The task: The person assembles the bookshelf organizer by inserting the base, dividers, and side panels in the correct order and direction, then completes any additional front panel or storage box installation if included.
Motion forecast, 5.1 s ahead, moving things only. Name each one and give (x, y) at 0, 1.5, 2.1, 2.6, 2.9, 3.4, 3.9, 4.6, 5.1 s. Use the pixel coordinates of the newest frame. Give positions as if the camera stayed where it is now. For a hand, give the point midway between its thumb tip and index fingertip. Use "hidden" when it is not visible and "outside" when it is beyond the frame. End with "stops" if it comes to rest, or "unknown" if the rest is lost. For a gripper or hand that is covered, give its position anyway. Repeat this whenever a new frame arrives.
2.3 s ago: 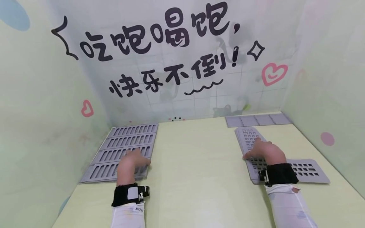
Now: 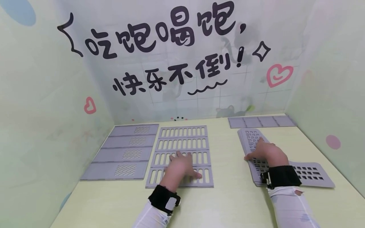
gray L-shaped perforated divider: (265, 163) (261, 149) (253, 129) (242, 115) (231, 113) (226, 112) (228, 114) (226, 115) (218, 115)
left hand: (191, 164) (192, 165) (193, 164) (192, 165) (193, 165) (193, 166) stops
right hand: (250, 148) (250, 123) (254, 116) (244, 105) (231, 101) (227, 100) (228, 101) (226, 103) (219, 111)

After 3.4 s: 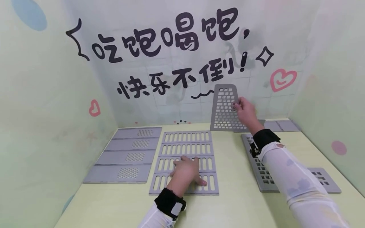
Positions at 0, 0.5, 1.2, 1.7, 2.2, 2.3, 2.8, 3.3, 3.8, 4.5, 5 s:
gray L-shaped perforated divider: (229, 116) (231, 118) (229, 118) (222, 118) (209, 119) (207, 119) (205, 119) (189, 119) (188, 119) (177, 119) (177, 119)
right hand: (230, 104) (231, 105) (229, 107) (222, 114) (214, 117) (213, 118) (211, 119) (195, 121) (213, 122) (205, 127) (220, 132)

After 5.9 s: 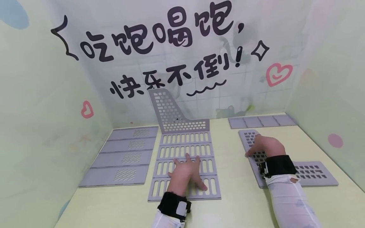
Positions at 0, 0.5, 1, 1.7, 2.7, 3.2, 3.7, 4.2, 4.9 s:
gray L-shaped perforated divider: (262, 159) (262, 159) (266, 152) (237, 123) (227, 127) (225, 126) (226, 126) (226, 126) (202, 127)
right hand: (248, 147) (249, 147) (252, 128) (226, 109) (217, 117) (223, 117) (239, 125) (251, 134) (232, 132)

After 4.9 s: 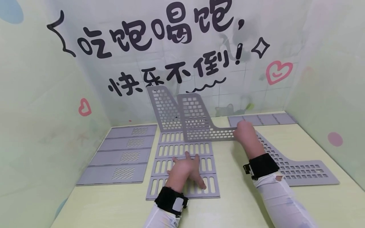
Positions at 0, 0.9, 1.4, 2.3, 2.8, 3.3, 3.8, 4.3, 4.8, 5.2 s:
gray slotted base panel: hidden (184, 162) (184, 163) (185, 157) (189, 153) (189, 152) (194, 150) (198, 150) stops
gray L-shaped perforated divider: (171, 115) (171, 115) (171, 115) (175, 106) (180, 104) (180, 104) (184, 103) (188, 103) stops
gray L-shaped perforated divider: (201, 125) (170, 127) (170, 128) (174, 122) (178, 119) (178, 119) (182, 117) (184, 117) stops
gray L-shaped perforated divider: (276, 160) (276, 160) (276, 160) (276, 160) (264, 155) (271, 153) (258, 135) (237, 123) (238, 123) (240, 123)
right hand: (232, 131) (207, 133) (203, 135) (241, 136) (247, 141) (250, 134) (246, 108) (232, 106) (232, 107) (242, 123)

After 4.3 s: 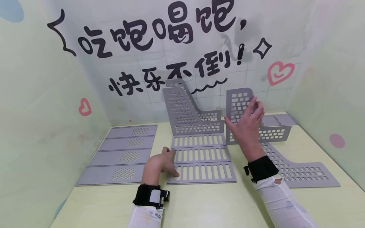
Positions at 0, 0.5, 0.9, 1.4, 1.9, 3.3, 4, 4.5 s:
gray L-shaped perforated divider: (186, 118) (188, 104) stops
gray L-shaped perforated divider: (247, 125) (246, 126) (246, 125) (247, 127) (239, 127) (209, 128) (188, 130) (185, 130)
left hand: (173, 161) (192, 169) (198, 172) stops
right hand: (234, 107) (234, 108) (243, 123) (248, 124) (241, 123) (234, 137) (216, 138) (210, 138)

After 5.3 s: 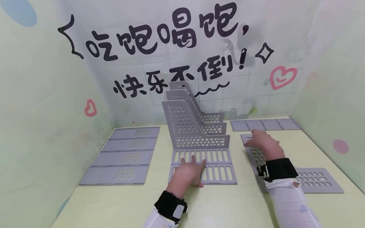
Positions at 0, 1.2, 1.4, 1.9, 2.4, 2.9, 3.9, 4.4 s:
gray L-shaped perforated divider: (263, 161) (264, 144) (259, 130) (251, 139) (253, 138) (251, 137) (207, 143) (205, 142)
left hand: (200, 173) (213, 192) (212, 192) (207, 194) (203, 192) stops
right hand: (243, 140) (255, 114) (250, 108) (241, 118) (242, 118) (245, 128) (216, 147) (238, 153)

